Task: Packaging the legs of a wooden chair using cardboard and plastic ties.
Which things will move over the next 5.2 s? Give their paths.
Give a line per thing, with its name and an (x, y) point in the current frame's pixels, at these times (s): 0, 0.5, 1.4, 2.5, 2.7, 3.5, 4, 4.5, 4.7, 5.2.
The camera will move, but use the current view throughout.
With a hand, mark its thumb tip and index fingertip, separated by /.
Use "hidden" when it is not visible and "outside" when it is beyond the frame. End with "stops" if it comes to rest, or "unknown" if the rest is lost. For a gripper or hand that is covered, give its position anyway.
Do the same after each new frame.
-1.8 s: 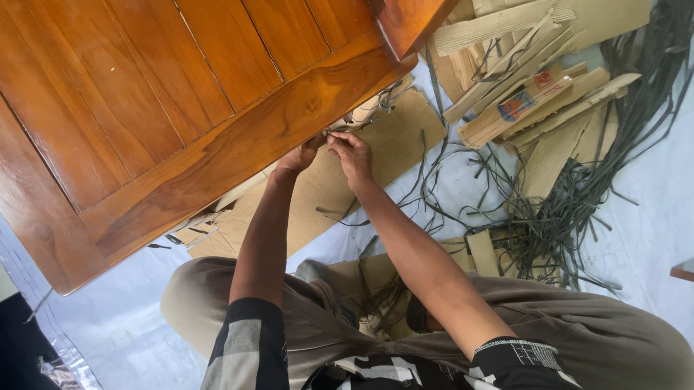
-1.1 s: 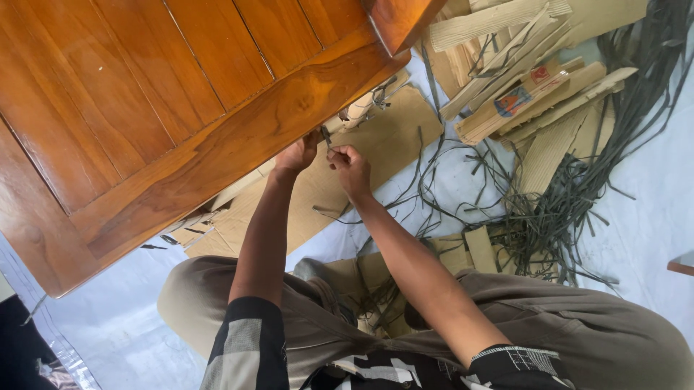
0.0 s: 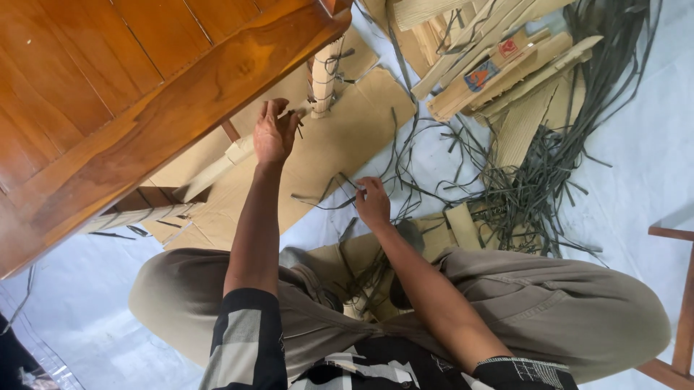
short dark plastic tie: (338, 202) (363, 193) (358, 205) (363, 173) (355, 165) (322, 165) (320, 149) (323, 158) (315, 152) (333, 169)
left hand: (302, 115)/(287, 105) (311, 160)/(308, 156) (351, 214)/(352, 204) (345, 155)/(347, 159) (346, 152)/(347, 156) (251, 151)/(252, 152) (285, 144)/(290, 148) (312, 144)/(312, 147) (297, 135)/(299, 140) (278, 118)/(272, 109)
right hand: (359, 190)/(357, 183) (387, 185)/(389, 172) (374, 204)/(364, 195) (384, 170)/(381, 156) (364, 181)/(362, 166) (390, 179)/(386, 185) (381, 174)/(393, 157) (326, 168)/(327, 165) (324, 160)/(328, 163) (322, 149)/(322, 149)

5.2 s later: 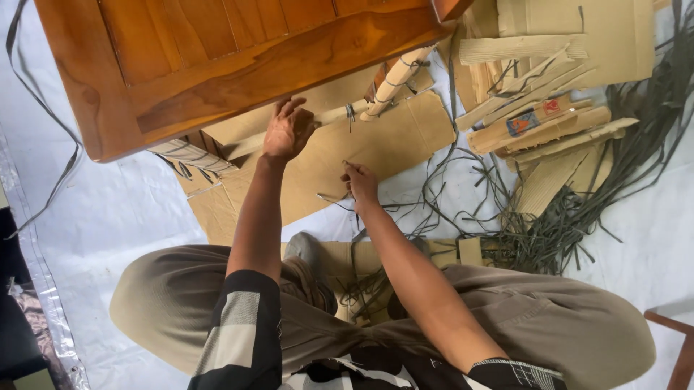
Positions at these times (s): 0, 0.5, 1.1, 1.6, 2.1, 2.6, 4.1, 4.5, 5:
short dark plastic tie: (351, 186) (322, 166) (325, 165) (321, 141) (317, 122) (321, 121) (324, 130) (323, 132) (318, 128)
left hand: (316, 126)/(313, 117) (315, 127)/(310, 124) (318, 119)/(306, 118) (316, 121)/(308, 127) (315, 120)/(310, 124) (317, 125)/(316, 127) (322, 117)/(313, 131) (316, 115)/(306, 131) (322, 126)/(322, 123)
right hand: (346, 165)/(346, 166) (324, 133)/(326, 131) (323, 133)/(326, 129) (321, 151)/(319, 153) (321, 108)/(326, 114) (321, 91)/(320, 104) (325, 144)/(327, 145) (323, 140)/(325, 140) (327, 141)/(321, 130)

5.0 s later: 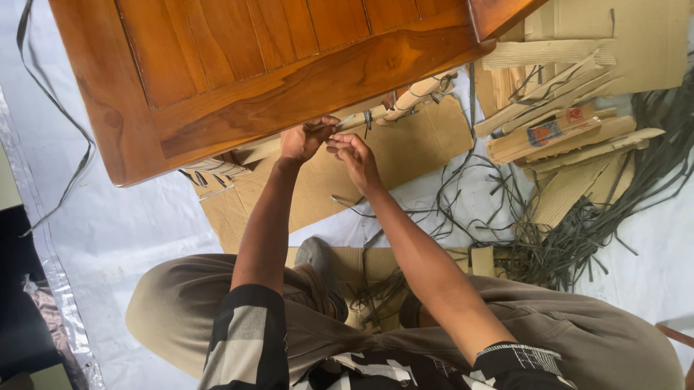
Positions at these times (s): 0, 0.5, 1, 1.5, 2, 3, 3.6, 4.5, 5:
left hand: (335, 132)/(335, 129) (335, 133)/(335, 128) (333, 133)/(333, 125) (329, 131)/(330, 125) (330, 130)/(327, 128) (324, 118)/(317, 132) (337, 123)/(331, 121) (335, 129)/(331, 132) (336, 126)/(332, 125)
right hand: (339, 148)/(334, 136) (338, 133)/(333, 132) (337, 130)/(337, 128) (338, 129)/(336, 131) (340, 124)/(340, 129) (339, 141)/(340, 141) (341, 126)/(340, 126) stops

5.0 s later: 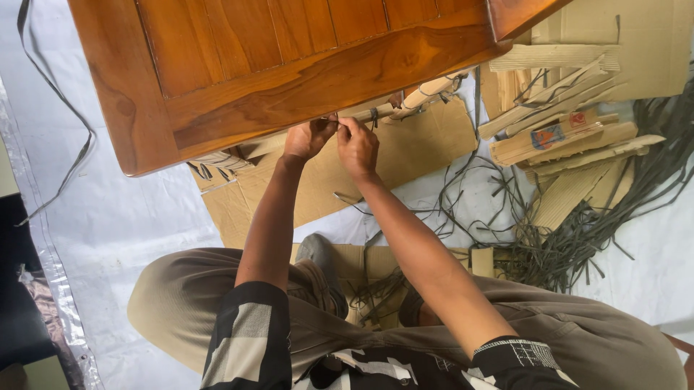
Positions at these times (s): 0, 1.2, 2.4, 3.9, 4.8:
short dark plastic tie: (334, 120) (338, 118) (338, 136) (351, 154) (351, 154)
short dark plastic tie: hidden hidden hidden (367, 231) (332, 200)
left hand: (339, 126)/(336, 124) (335, 126)/(337, 124) (341, 131)/(337, 124) (353, 230)/(355, 227) (276, 179)/(273, 178)
right hand: (341, 126)/(338, 123) (335, 126)/(337, 120) (346, 182)/(349, 186) (377, 241)/(375, 230) (383, 223)/(382, 224)

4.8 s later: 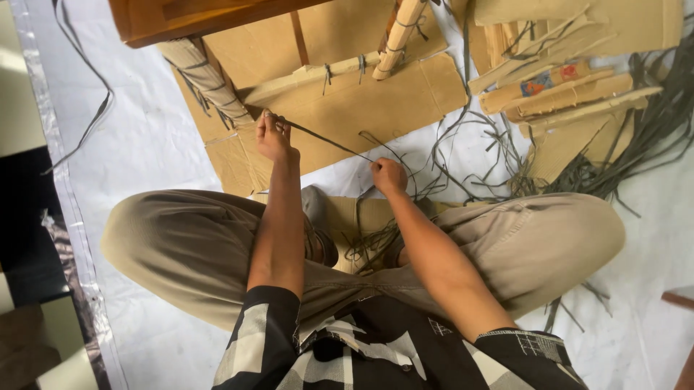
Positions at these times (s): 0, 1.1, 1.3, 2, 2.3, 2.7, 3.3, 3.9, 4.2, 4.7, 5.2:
short dark plastic tie: (323, 139) (309, 120) (331, 129) (327, 125) (317, 129) (328, 133) (326, 84) (320, 63) (324, 60) (324, 72) (325, 72)
left hand: (268, 112)/(265, 112) (296, 113)/(297, 105) (290, 98)/(290, 85) (306, 79)/(308, 72) (307, 70)/(306, 74) (316, 85)/(309, 95) (316, 69)/(311, 69) (318, 67)/(319, 66) (318, 66)/(315, 66) (317, 76)/(318, 80) (320, 61)/(317, 59)
right hand: (374, 165)/(374, 168) (314, 123)/(314, 131) (334, 127)/(334, 135) (325, 100)/(324, 101) (314, 90)/(315, 87) (320, 90)/(319, 88) (327, 83)/(326, 92) (315, 30)/(316, 45) (331, 25)/(326, 42) (327, 74)/(331, 64) (324, 81)/(326, 90)

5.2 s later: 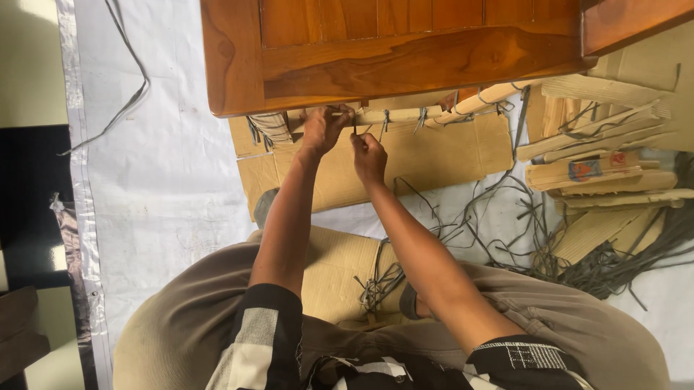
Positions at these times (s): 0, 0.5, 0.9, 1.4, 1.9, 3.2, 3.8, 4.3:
left hand: (351, 118)/(349, 114) (359, 125)/(358, 120) (356, 126)/(357, 122) (355, 125)/(355, 119) (352, 121)/(355, 113) (342, 105)/(338, 111) (337, 103)/(330, 111) (343, 108)/(342, 113)
right hand: (351, 136)/(351, 144) (350, 144)/(348, 138) (353, 135)/(347, 132) (361, 121)/(364, 116) (359, 123)/(354, 123) (358, 133)/(358, 133) (358, 140)/(356, 142) (360, 134)/(358, 134)

